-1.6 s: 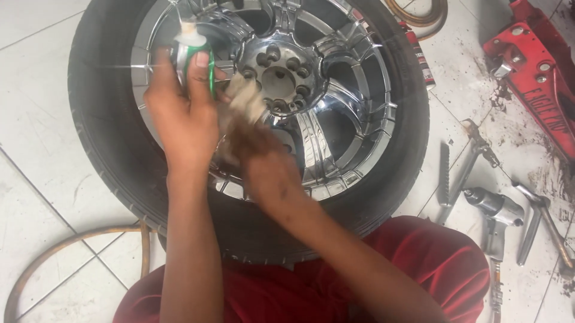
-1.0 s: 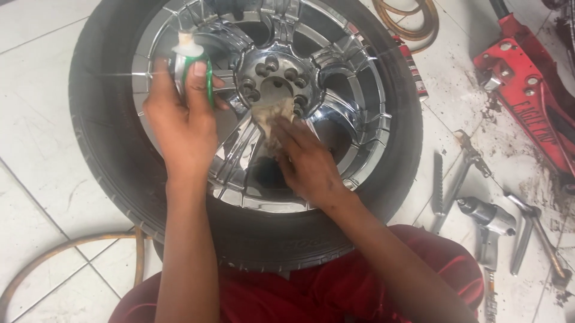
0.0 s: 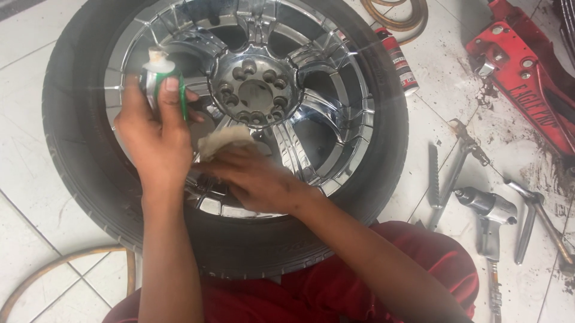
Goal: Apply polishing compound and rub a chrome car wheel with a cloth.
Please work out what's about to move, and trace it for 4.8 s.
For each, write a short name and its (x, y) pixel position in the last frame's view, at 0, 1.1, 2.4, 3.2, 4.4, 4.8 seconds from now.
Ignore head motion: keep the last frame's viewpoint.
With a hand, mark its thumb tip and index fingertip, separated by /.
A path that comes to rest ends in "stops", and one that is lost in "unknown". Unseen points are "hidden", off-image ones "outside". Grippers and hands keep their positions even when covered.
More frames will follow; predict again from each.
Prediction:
green tube of polishing compound: (164, 88) (250, 272) (118, 189) (275, 176) (283, 188) (314, 194)
beige cloth: (225, 140) (371, 143) (341, 220) (379, 186) (336, 222) (351, 252)
left hand: (173, 77)/(172, 72) (221, 273)/(248, 257) (73, 162)/(105, 175) (263, 166)/(258, 188) (287, 172)/(291, 157) (316, 200)/(313, 187)
right hand: (230, 181)/(200, 160) (343, 106)/(343, 103) (329, 172)/(339, 166) (364, 148)/(352, 128) (329, 156)/(322, 136) (333, 204)/(329, 174)

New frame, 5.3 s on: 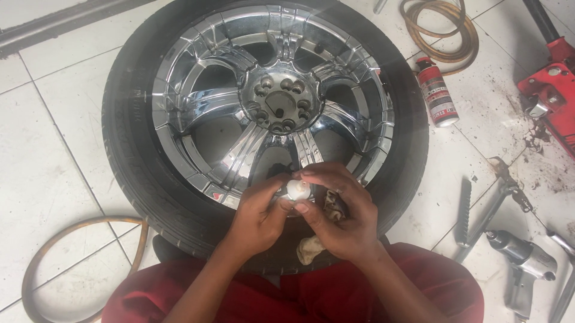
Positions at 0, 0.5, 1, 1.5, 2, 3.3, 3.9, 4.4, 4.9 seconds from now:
green tube of polishing compound: (296, 193) (293, 197) (291, 197) (293, 196) (293, 194) (191, 135) stops
beige cloth: (314, 246) (310, 251) (309, 252) (311, 254) (310, 252) (293, 242) (294, 243) (293, 247) (285, 248)
left hand: (294, 196)/(296, 184) (292, 201)/(296, 193) (291, 202)/(293, 195) (293, 205)/(296, 192) (295, 202)/(298, 185) (178, 122)/(192, 119) (177, 122)/(192, 119) (178, 121)/(193, 118) (185, 120)/(198, 117)
right hand: (299, 204)/(305, 176) (299, 210)/(301, 184) (295, 209)/(299, 184) (298, 210)/(299, 182) (299, 207)/(300, 185) (249, 190)/(268, 153) (246, 189)/(275, 149) (241, 192)/(258, 184) (236, 193)/(267, 196)

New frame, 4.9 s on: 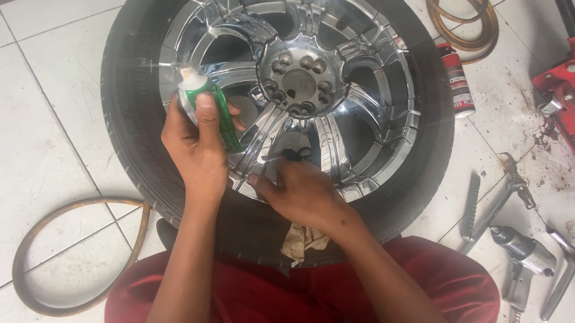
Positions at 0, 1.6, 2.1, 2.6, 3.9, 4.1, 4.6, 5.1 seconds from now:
green tube of polishing compound: (210, 111) hidden hidden hidden (266, 73) (243, 115) (208, 153) (203, 151)
beige cloth: (303, 240) (306, 133) (314, 147) (324, 162) hidden hidden hidden (295, 198)
left hand: (206, 94)/(217, 91) (306, 61)/(295, 49) unknown
right hand: (251, 180)/(281, 183) (285, 111)/(283, 106) (287, 117)/(285, 103) (315, 95)/(322, 73) (270, 163)/(274, 152) (276, 163)/(277, 147) (257, 168)/(270, 150) (256, 148)/(267, 152)

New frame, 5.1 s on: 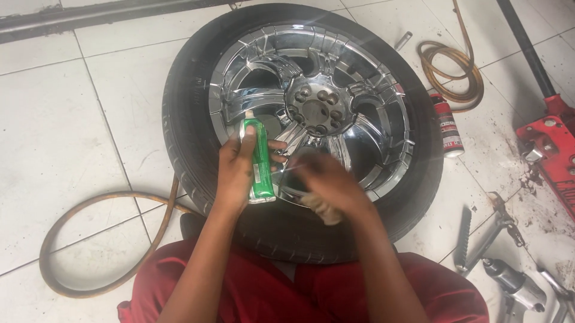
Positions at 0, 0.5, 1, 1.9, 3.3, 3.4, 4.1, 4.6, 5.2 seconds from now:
green tube of polishing compound: (258, 160) (261, 162) (264, 163) (252, 160) (252, 161) (252, 162) (251, 160) (253, 162) (278, 157)
beige cloth: (322, 207) (310, 139) (299, 161) (287, 170) (306, 149) (308, 145) (303, 148) (297, 152) (298, 152)
left hand: (250, 127)/(265, 132) (251, 130)/(266, 137) (252, 131)/(266, 137) (240, 133)/(251, 136) (239, 132)/(251, 138) (238, 133)/(252, 137) (239, 129)/(252, 133) (240, 131)/(255, 136) (284, 127)/(290, 131)
right hand: (294, 163)/(300, 169) (311, 142)/(320, 131) (301, 164)/(302, 162) (296, 167)/(297, 167) (306, 159)/(308, 144) (307, 154)/(310, 145) (299, 160)/(305, 144) (301, 155)/(302, 139) (297, 154)/(304, 138)

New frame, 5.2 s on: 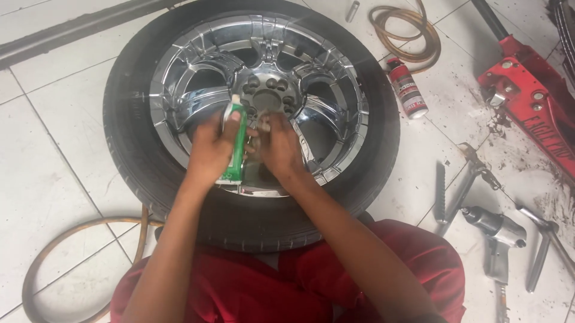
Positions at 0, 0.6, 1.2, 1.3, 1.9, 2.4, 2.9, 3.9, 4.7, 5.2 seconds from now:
green tube of polishing compound: (234, 144) (230, 139) (231, 138) (228, 136) (226, 135) (222, 135) (222, 135) (222, 135) (224, 131) (229, 129)
beige cloth: (259, 135) (254, 147) (256, 155) (254, 158) (248, 172) (248, 168) (249, 171) (253, 153) (279, 125) (270, 137)
left hand: (231, 111)/(242, 114) (226, 108)/(235, 113) (225, 106)/(235, 113) (224, 105)/(233, 112) (219, 105)/(229, 111) (216, 106)/(227, 111) (215, 105)/(225, 109) (214, 104)/(225, 109) (214, 100)/(224, 107) (221, 100)/(228, 108)
right hand: (258, 137)/(261, 120) (259, 138)/(254, 126) (258, 142)/(261, 136) (258, 149)/(260, 147) (249, 160)/(252, 158) (246, 169)/(250, 161) (241, 178)/(250, 172) (255, 146)/(255, 143) (283, 121)/(286, 105) (276, 137)/(274, 124)

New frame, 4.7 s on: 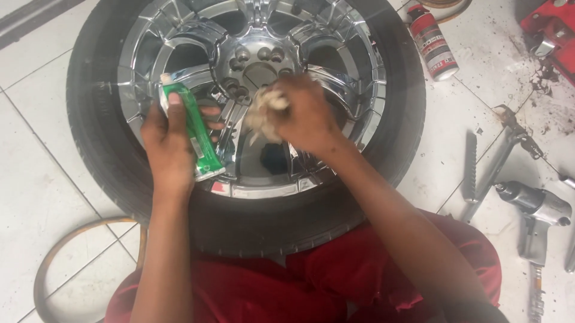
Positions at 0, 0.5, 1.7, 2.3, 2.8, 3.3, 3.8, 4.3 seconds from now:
green tube of polishing compound: (193, 131) (200, 128) (185, 125) (187, 128) (186, 124) (204, 130) (208, 136) (204, 134)
beige cloth: (266, 114) (258, 129) (252, 130) (252, 122) (251, 126) (249, 137) (252, 137) (249, 141)
left hand: (172, 94)/(191, 99) (183, 92)/(198, 100) (162, 94)/(183, 96) (167, 96)/(187, 101) (164, 94)/(186, 97) (190, 95)/(208, 100) stops
right hand: (271, 108)/(272, 88) (266, 127)/(261, 112) (261, 135)/(254, 119) (259, 136)/(257, 119) (254, 135)/(253, 116) (253, 137)/(251, 119) (252, 136)/(251, 118) (252, 147)/(249, 129)

